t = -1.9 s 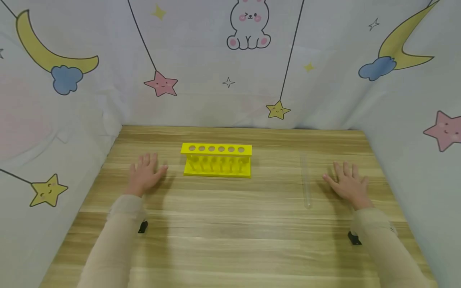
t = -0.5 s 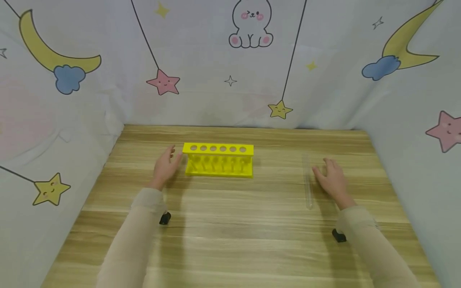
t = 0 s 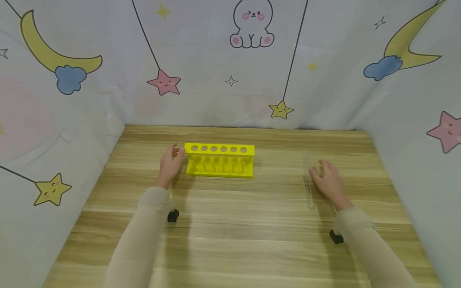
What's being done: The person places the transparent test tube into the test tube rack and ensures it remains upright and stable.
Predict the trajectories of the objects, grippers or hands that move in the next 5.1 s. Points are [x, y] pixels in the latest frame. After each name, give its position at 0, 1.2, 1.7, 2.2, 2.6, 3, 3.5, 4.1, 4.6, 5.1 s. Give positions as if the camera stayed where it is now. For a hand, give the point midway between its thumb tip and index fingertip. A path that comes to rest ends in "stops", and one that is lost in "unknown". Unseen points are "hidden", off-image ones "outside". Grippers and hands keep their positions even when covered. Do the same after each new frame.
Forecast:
left hand: [178, 145] [186, 141] stops

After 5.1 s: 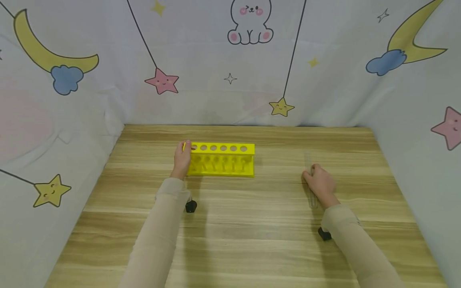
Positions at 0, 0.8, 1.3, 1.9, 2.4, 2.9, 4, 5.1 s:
transparent test tube: [311, 178] [313, 179] [315, 179] [317, 173] [317, 170] [315, 167] [314, 157] [314, 151]
right hand: [304, 169] [307, 168] [308, 168] [311, 163] [310, 159] [309, 155] [307, 148] [306, 142]

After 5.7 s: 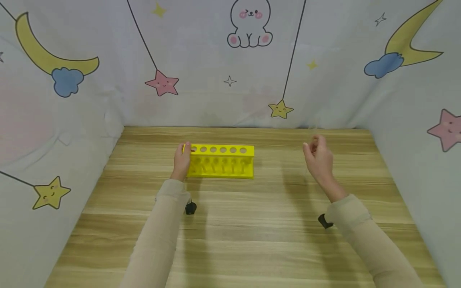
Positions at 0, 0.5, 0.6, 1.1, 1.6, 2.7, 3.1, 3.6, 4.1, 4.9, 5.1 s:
transparent test tube: [310, 148] [308, 144] [308, 144] [305, 142] [301, 138] [288, 136] [284, 135] [280, 133] [277, 130] [272, 128] [270, 127]
right hand: [302, 140] [300, 137] [299, 137] [296, 136] [293, 133] [278, 132] [275, 130] [271, 129] [268, 125] [264, 123] [262, 122]

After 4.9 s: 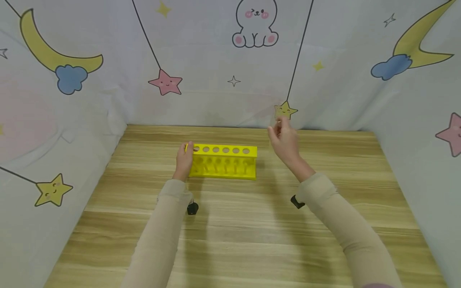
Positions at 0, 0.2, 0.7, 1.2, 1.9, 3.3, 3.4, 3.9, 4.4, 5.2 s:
transparent test tube: [276, 129] [273, 128] [270, 127] [267, 124] [262, 123] [252, 121] [251, 121] [248, 122] [246, 124] [244, 128]
right hand: [267, 124] [265, 123] [262, 122] [259, 120] [254, 120] [244, 118] [243, 118] [241, 119] [239, 120] [237, 124]

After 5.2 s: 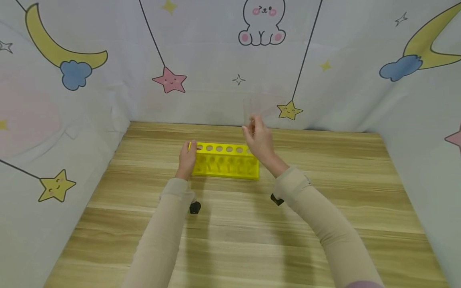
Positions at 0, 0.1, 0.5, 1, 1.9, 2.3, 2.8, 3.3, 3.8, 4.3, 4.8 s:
transparent test tube: [249, 127] [248, 128] [248, 131] [249, 134] [249, 138] [249, 140] [249, 142] [249, 144] [249, 146] stops
right hand: [242, 123] [242, 124] [242, 126] [243, 129] [243, 133] [243, 135] [244, 137] [244, 140] stops

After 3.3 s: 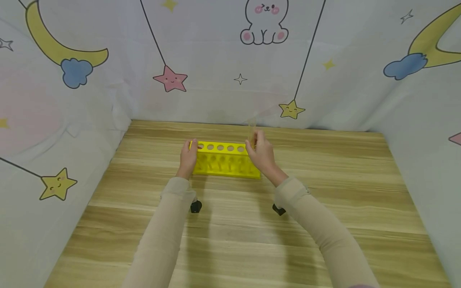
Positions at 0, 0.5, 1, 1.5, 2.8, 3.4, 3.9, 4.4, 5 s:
right hand: [246, 139] [246, 141] [245, 141] [245, 141] [246, 142] [245, 143] [247, 141] [254, 141] [263, 142]

